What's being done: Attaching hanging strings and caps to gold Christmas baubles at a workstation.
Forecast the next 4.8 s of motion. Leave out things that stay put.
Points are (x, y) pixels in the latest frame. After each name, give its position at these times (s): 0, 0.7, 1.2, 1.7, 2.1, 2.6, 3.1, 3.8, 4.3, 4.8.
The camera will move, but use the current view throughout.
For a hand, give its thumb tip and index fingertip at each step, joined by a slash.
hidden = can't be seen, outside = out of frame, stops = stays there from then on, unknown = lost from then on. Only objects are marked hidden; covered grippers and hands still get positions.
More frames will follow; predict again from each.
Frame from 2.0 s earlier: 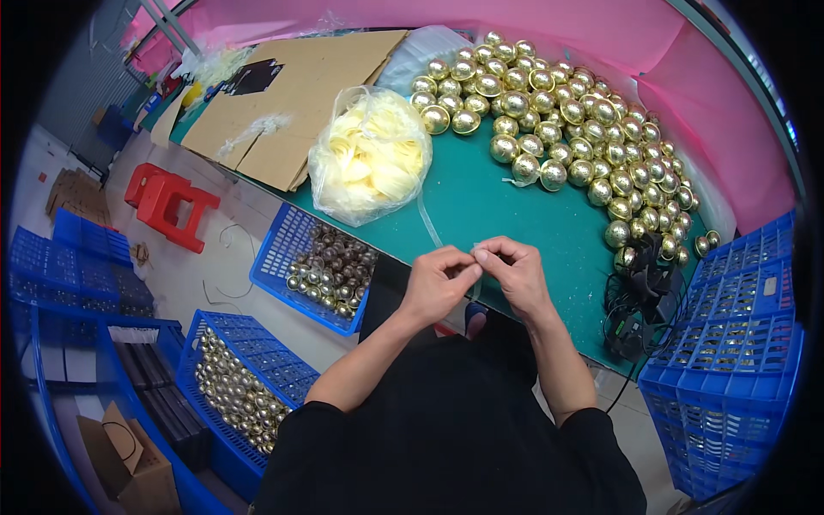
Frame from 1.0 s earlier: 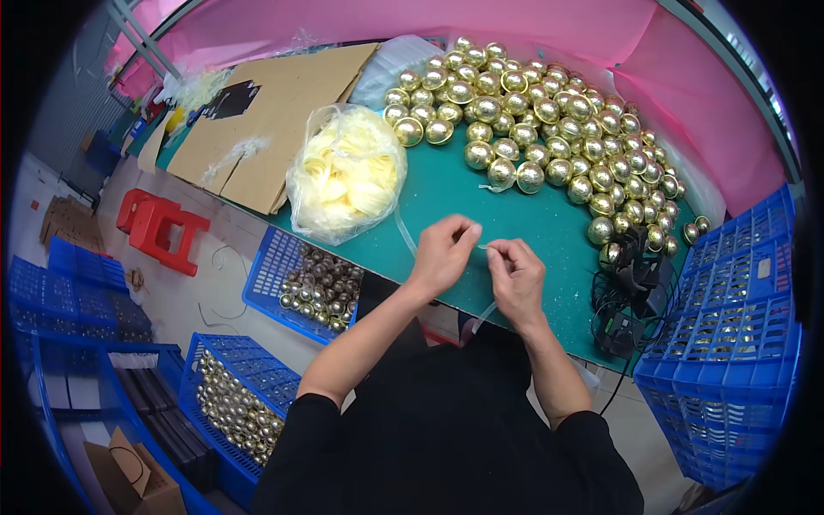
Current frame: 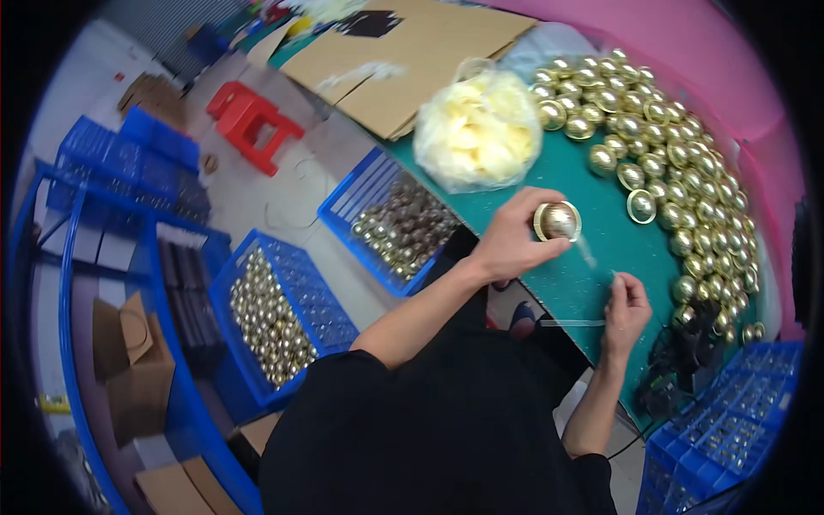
gold bauble: (601, 160) (601, 160) (596, 211) (572, 267) (574, 267) (572, 267) (574, 271) (577, 262) (571, 266) (567, 266)
sheer ribbon strip: (586, 322) (571, 318) (578, 318) (563, 318) (564, 317) (566, 316) (569, 314) (586, 293) (578, 256) (571, 250)
left hand: (574, 240)/(571, 200) (570, 192)/(569, 160) (605, 232)/(612, 197) (580, 288)/(591, 253) (582, 290)/(591, 251) (581, 291)/(591, 251) (581, 267)/(588, 258) (592, 234)/(593, 239) (587, 249)/(594, 242) (585, 254)/(592, 237)
right hand: (629, 278)/(625, 275) (611, 276)/(609, 275) (618, 277)/(615, 277) (599, 276)/(599, 273) (601, 273)/(601, 269) (599, 273)/(598, 269) (593, 274)/(595, 263) (595, 285)/(589, 269) (585, 261)/(573, 268) (582, 268)/(571, 275)

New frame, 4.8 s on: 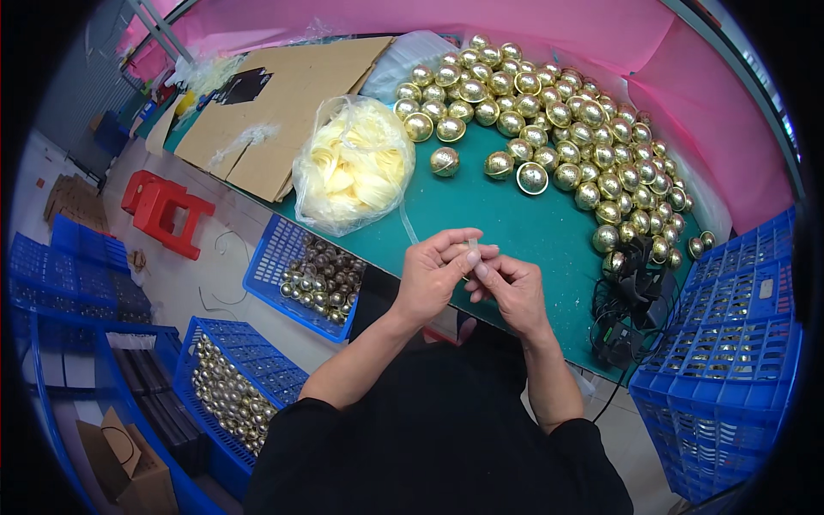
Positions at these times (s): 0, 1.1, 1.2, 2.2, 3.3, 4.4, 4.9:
gold bauble: (471, 268) hidden hidden (467, 305) (470, 283) (462, 301) (318, 277)
sheer ribbon strip: (472, 251) (503, 241) (501, 241) (485, 276) (479, 260) (486, 258) (310, 256)
left hand: (485, 251)/(489, 232) (499, 241)/(506, 231) (499, 241)/(506, 231) (492, 277)/(495, 277) (486, 256)/(498, 259) (485, 270)/(487, 270) (322, 263)/(323, 258)
right hand: (489, 264)/(481, 274) (531, 250)/(521, 250) (531, 253)/(519, 252) (501, 272)/(502, 268) (497, 257)/(493, 256) (514, 242)/(508, 240) (424, 209)/(430, 194)

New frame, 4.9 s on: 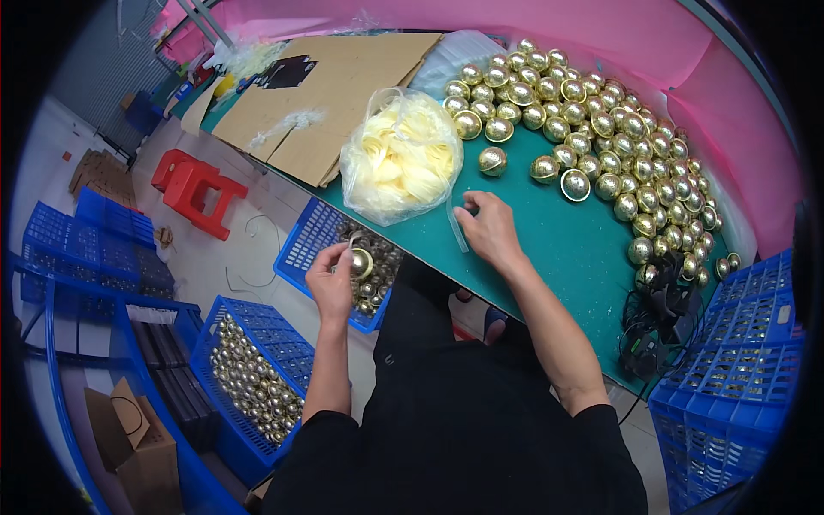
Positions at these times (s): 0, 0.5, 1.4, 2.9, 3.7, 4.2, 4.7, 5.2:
gold bauble: (492, 161) (492, 161) (492, 161) (512, 213) (499, 248) stops
sheer ribbon strip: (456, 227) (448, 243) (485, 265) (533, 299) (521, 308) stops
left hand: (364, 250)/(365, 245) (451, 243)/(458, 247) (490, 261)/(489, 260) (530, 225)/(522, 198) (518, 265)/(509, 234) (515, 248)/(511, 234) (510, 246)/(510, 234) (508, 245)/(510, 240)
right hand: (470, 205)/(476, 192) (471, 239)/(474, 244) (501, 264)/(499, 268) (545, 250)/(544, 251) (528, 250)/(528, 247) (527, 251)/(527, 244) (524, 252)/(522, 242) (521, 252)/(520, 243)

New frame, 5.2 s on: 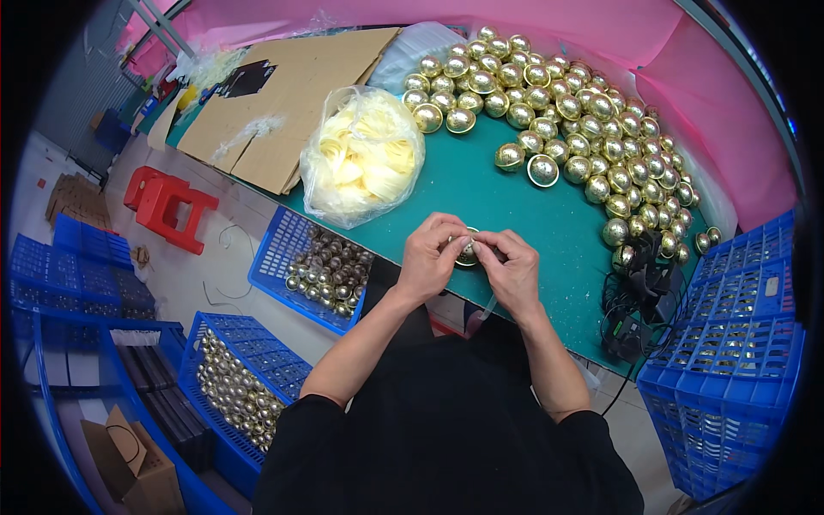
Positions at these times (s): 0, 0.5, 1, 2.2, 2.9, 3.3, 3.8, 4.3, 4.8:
gold bauble: (466, 247) (468, 252) (465, 256) (464, 261) (469, 260) (467, 264) (472, 214) (557, 305) (474, 287)
sheer ribbon strip: (491, 304) (490, 258) (467, 280) (462, 231) (466, 236) (482, 234) (508, 248) (509, 272) (486, 253)
left hand: (476, 238)/(477, 233) (465, 205)/(472, 210) (477, 215)/(482, 221) (478, 235)/(483, 218) (480, 237)/(478, 202) (490, 248)/(496, 218) (506, 244)/(516, 234) (497, 271)/(500, 263) (491, 256)/(494, 253)
right hand: (490, 244)/(488, 235) (517, 269)/(505, 253) (489, 264)/(477, 249) (481, 249)/(477, 264) (515, 233)/(514, 221) (504, 234)/(503, 230) (518, 254)/(505, 256) (512, 274)/(511, 264) (503, 254)/(504, 244)

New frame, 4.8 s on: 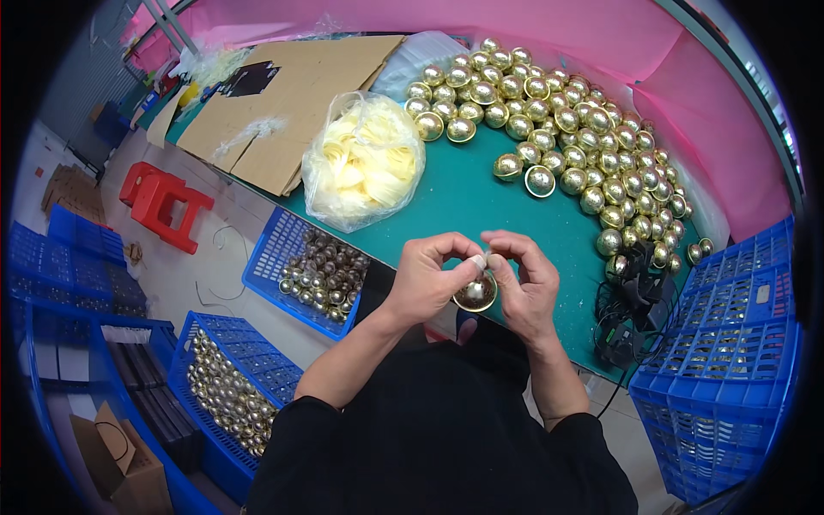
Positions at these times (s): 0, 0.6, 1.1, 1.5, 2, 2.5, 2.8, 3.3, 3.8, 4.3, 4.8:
gold bauble: (474, 291) (473, 274) (477, 270) (472, 283) (457, 288) (437, 303) (372, 285) hidden hidden hidden hidden
sheer ribbon strip: (485, 259) (485, 255) (484, 247) (493, 249) (481, 247) (453, 264) (367, 248) hidden hidden hidden hidden
sheer ribbon strip: hidden hidden hidden hidden hidden hidden hidden hidden (393, 162) (406, 221) (422, 235)
sheer ribbon strip: hidden hidden hidden hidden hidden hidden hidden hidden hidden (391, 211) (411, 203)
left hand: (490, 262)/(492, 259) (492, 251)/(495, 256) (489, 247)/(498, 246) (494, 252)/(498, 250) (480, 256)/(483, 254) (457, 270)/(459, 270) (368, 261)/(372, 260) (343, 268)/(345, 263) (374, 262)/(378, 258) (415, 228)/(423, 231) (438, 236)/(440, 243)
right hand: (502, 260)/(503, 250) (499, 255)/(495, 256) (499, 250)/(495, 242) (514, 242)/(511, 242) (495, 250)/(493, 241) (469, 255)/(467, 259) (439, 215)/(436, 218) (396, 162)/(402, 154) (403, 155)/(406, 158) (432, 236)/(435, 241) (453, 231)/(453, 235)

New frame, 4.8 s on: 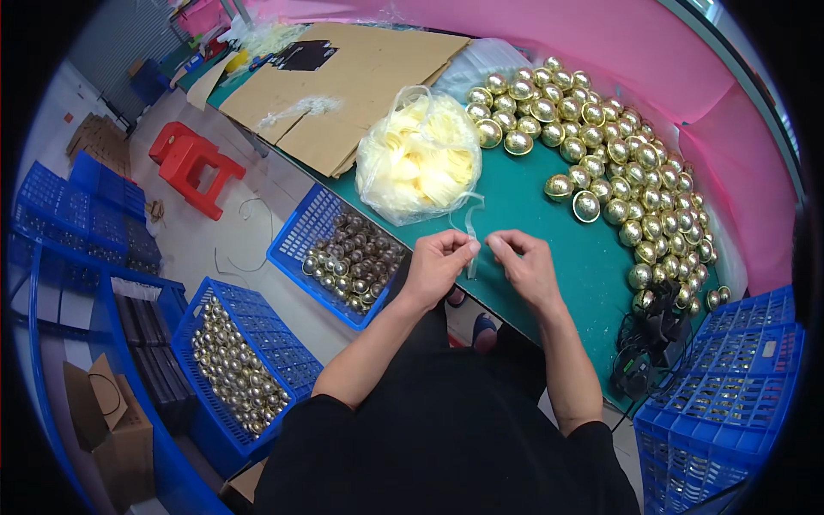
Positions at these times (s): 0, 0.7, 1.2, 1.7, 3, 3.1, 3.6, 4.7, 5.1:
gold bauble: (559, 188) (559, 188) (559, 188) (559, 188) (559, 188) (559, 188) (559, 188) (527, 267) (528, 273)
sheer ribbon strip: (471, 238) (475, 233) (541, 224) (566, 243) (523, 269) (525, 267) (535, 269) (534, 329) (532, 332)
left hand: (487, 242)/(487, 249) (499, 269)/(499, 265) (478, 254)/(482, 232) (525, 252)/(521, 245) (529, 266)/(526, 271) (531, 263)/(529, 272) (540, 258)/(539, 267) (545, 284)/(541, 255) (544, 289)/(543, 259)
right hand: (503, 240)/(501, 244) (494, 239)/(491, 235) (588, 230)/(588, 220) (584, 246)/(581, 238) (536, 275)/(532, 277) (539, 273)/(537, 273) (551, 271)/(553, 269) stops

